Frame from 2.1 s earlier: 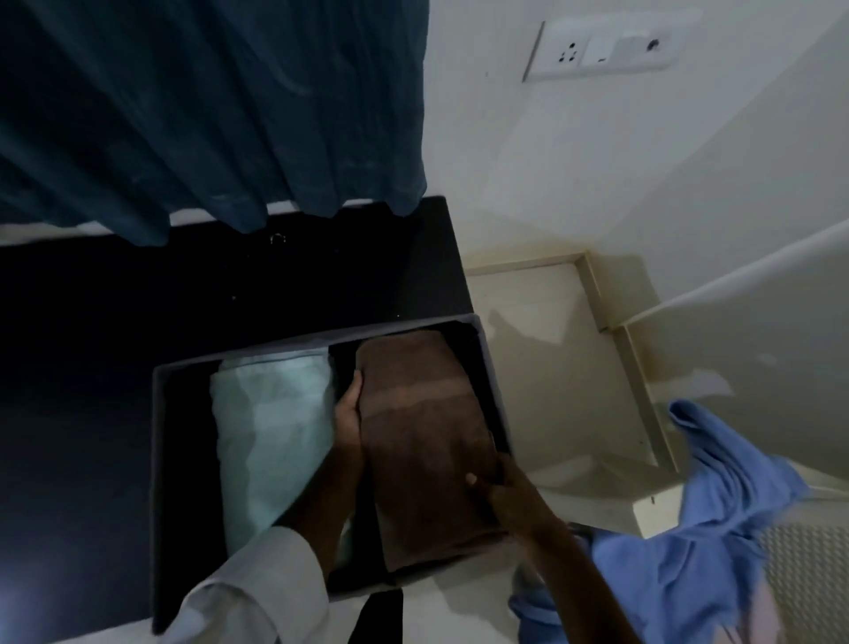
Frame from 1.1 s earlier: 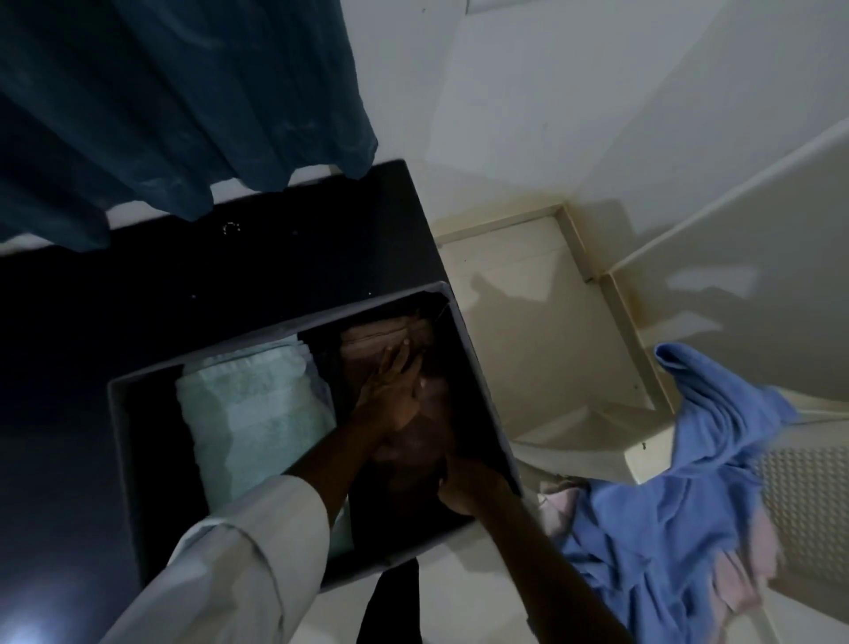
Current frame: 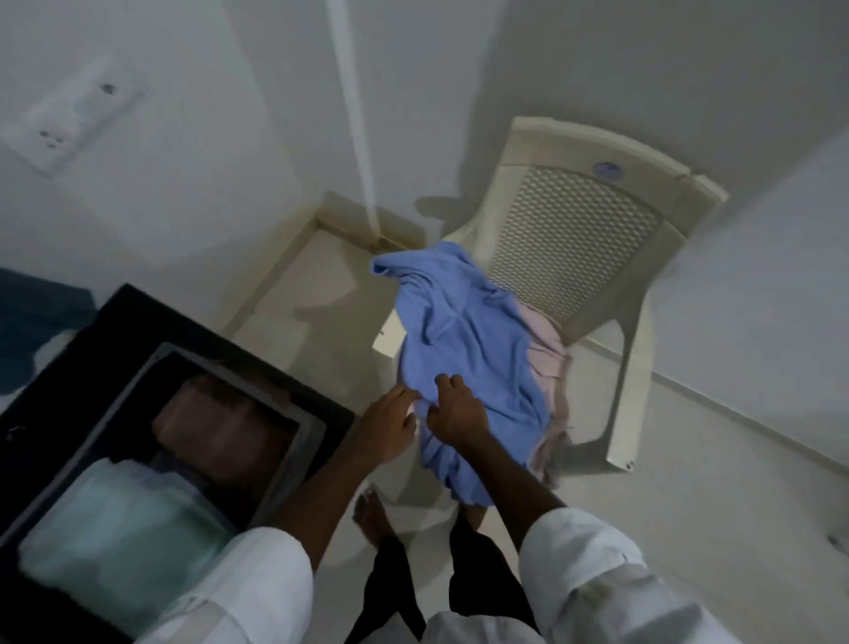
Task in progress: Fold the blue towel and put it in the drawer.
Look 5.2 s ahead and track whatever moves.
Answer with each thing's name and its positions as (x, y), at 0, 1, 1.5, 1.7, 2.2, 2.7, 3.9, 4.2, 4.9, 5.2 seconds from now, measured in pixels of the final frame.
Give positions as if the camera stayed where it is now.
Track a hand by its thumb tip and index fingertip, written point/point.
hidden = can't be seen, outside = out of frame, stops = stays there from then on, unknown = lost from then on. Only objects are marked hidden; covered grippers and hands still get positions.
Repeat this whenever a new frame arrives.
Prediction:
blue towel: (467, 356) (467, 348) (491, 342) (507, 351) (550, 332) (546, 278) (555, 298) (550, 293) (554, 312) (530, 331)
left hand: (408, 415)/(415, 396) (448, 416)/(458, 406) (492, 382)/(497, 365) (495, 352)/(489, 342) (624, 101)/(588, 102) outside outside outside (618, 84)/(572, 115) (589, 176)/(553, 171)
right hand: (432, 406)/(439, 387) (473, 396)/(470, 395) (496, 372)/(485, 378) (542, 358)/(537, 367) (684, 366)/(682, 342) (828, 415)/(838, 398) (803, 387)/(806, 381) (802, 396)/(804, 400) (721, 132)/(731, 118) (613, 165)/(619, 200)

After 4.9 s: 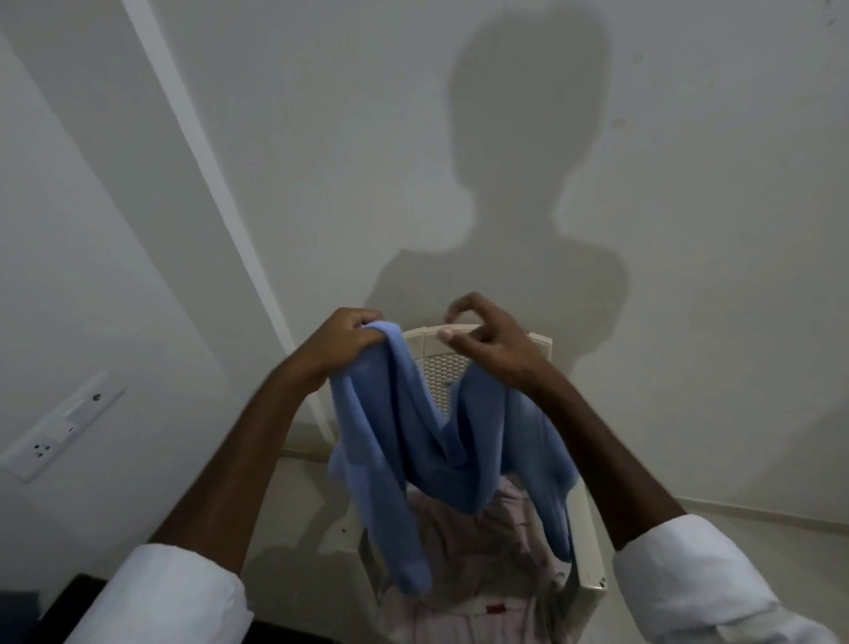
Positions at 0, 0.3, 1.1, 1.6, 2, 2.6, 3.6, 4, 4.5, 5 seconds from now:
blue towel: (444, 451) (431, 473) (442, 435) (461, 479) (451, 483) (431, 484) (442, 482) (435, 499) (438, 518) (470, 442)
left hand: (389, 334)/(378, 348) (390, 372)/(379, 374) (293, 434)/(304, 443) (322, 381)/(327, 374) (388, 368)/(395, 350) (408, 379)/(413, 374) (410, 381)/(422, 363) (421, 408)/(433, 394) (429, 428)/(434, 432) (401, 462)/(386, 479)
right hand: (436, 340)/(444, 332) (399, 365)/(413, 377) (462, 312)/(456, 319) (454, 354)/(449, 383) (459, 284)/(432, 341) (429, 388)/(443, 386) (430, 365)/(437, 361) (429, 384)/(443, 383) (434, 384)/(439, 393) (515, 228)/(517, 237)

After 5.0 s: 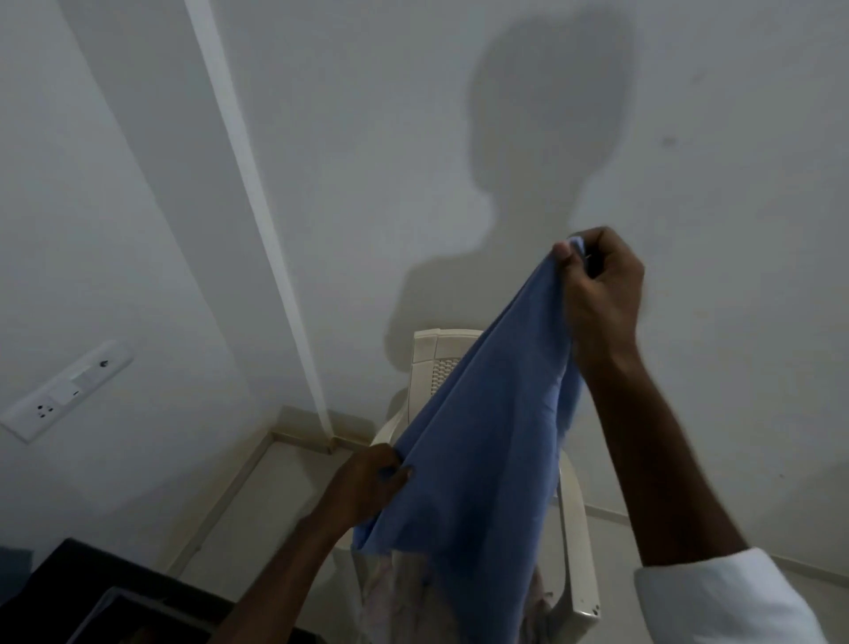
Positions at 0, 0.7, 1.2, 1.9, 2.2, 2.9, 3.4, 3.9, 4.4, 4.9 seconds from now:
blue towel: (488, 458) (495, 393) (490, 392) (483, 435) (439, 485) (417, 501) (434, 474) (477, 426) (507, 381) (505, 417)
left hand: (410, 468)/(393, 484) (307, 508)/(310, 519) (287, 468)/(288, 459) (291, 394)/(285, 378) (376, 352)/(361, 339) (413, 367)/(400, 362) (407, 456)/(406, 430) (363, 438)/(362, 422) (385, 419)/(390, 383) (397, 397)/(391, 367)
right hand: (563, 243)/(564, 252) (610, 134)/(613, 144) (614, 125)/(620, 137) (601, 165)/(597, 185) (448, 325)/(451, 330) (418, 348)/(423, 354) (450, 328)/(459, 334) (556, 285)/(562, 290) (573, 252)/(581, 264) (560, 265)/(564, 273)

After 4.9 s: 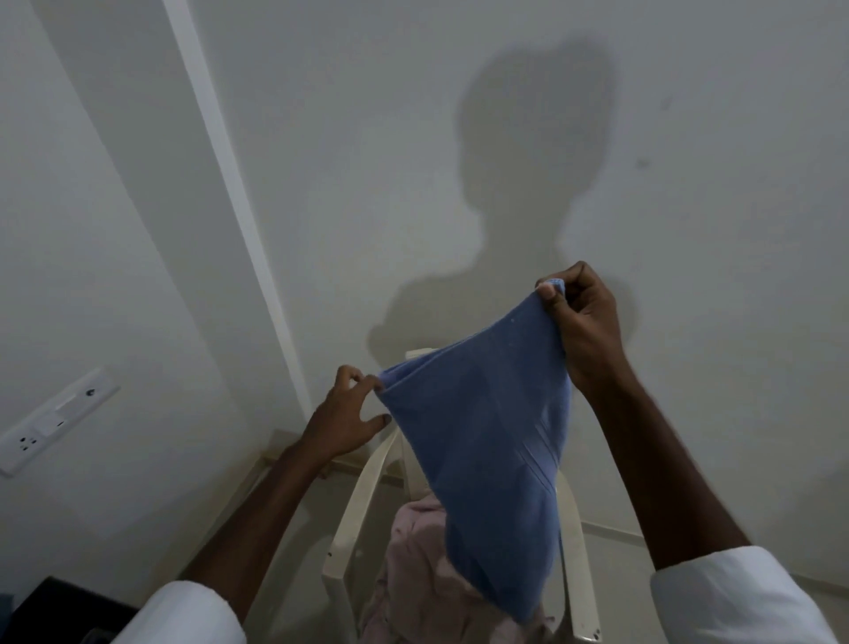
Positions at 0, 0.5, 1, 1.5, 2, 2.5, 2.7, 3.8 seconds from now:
blue towel: (494, 438) (497, 443) (504, 429) (453, 418) (430, 385) (443, 414) (443, 412) (435, 410)
left hand: (387, 421)/(381, 390) (388, 440)/(389, 411) (396, 442)/(380, 439) (336, 314)/(331, 302) (296, 254)/(290, 269) (304, 266)/(292, 281) (325, 269)/(305, 284) (324, 259)/(313, 279)
right hand: (541, 287)/(545, 294) (547, 289)/(552, 296) (560, 287)/(565, 296) (585, 263)/(602, 281) (592, 245)/(608, 256) (604, 259)/(624, 253) (574, 268)/(591, 263) (592, 282)/(607, 276)

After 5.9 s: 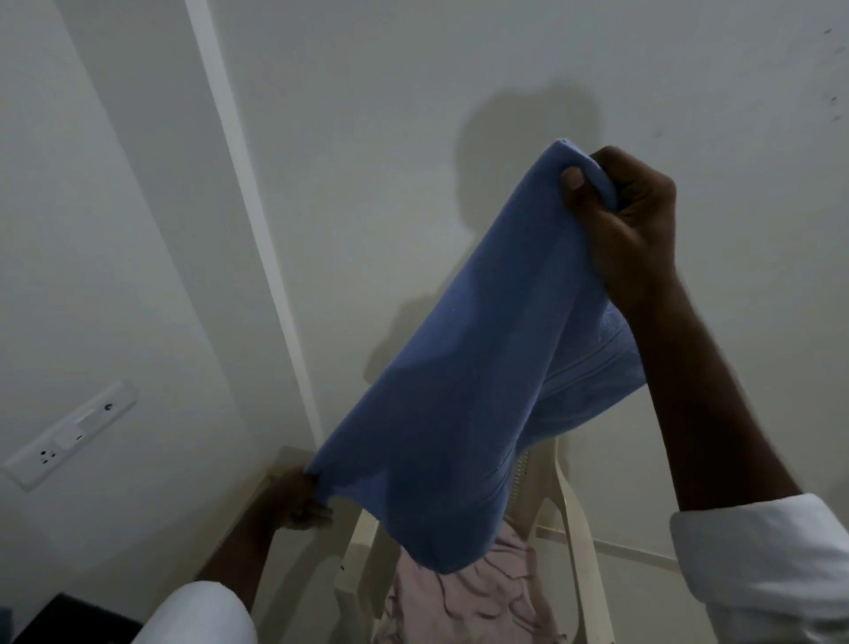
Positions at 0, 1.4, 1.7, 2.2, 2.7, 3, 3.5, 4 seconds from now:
blue towel: (478, 372) (503, 469) (478, 440) (471, 480) (464, 461) (498, 433) (479, 421) (478, 435)
left hand: (316, 489)/(317, 498) (368, 412)/(367, 374) (428, 386)/(433, 339) (466, 379)/(475, 365) (452, 408)/(454, 379) (415, 479)/(409, 461) (401, 383)/(396, 380) (380, 383)/(367, 376)
right hand: (569, 174)/(575, 204) (579, 320)/(571, 324) (495, 314)/(495, 329) (479, 327)/(481, 334) (474, 335)/(475, 352) (520, 310)/(512, 325) (604, 348)/(572, 357) (591, 330)/(577, 344)

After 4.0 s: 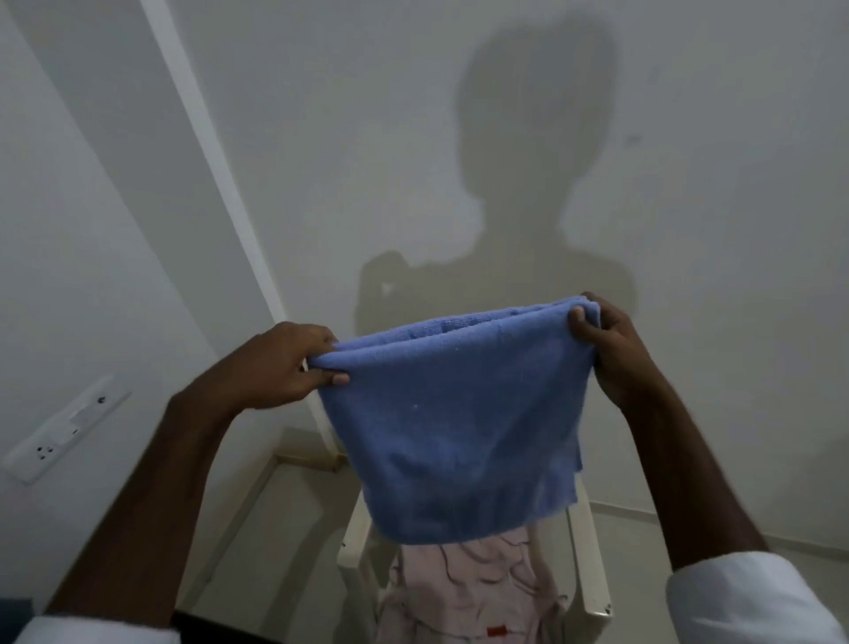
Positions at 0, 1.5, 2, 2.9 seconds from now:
blue towel: (458, 418) (485, 457) (470, 458) (454, 448)
left hand: (348, 371)/(340, 363) (397, 367)/(400, 440) unknown
right hand: (574, 302)/(562, 317) (450, 361)/(475, 367) (429, 389)/(449, 386) (464, 360)/(468, 374)

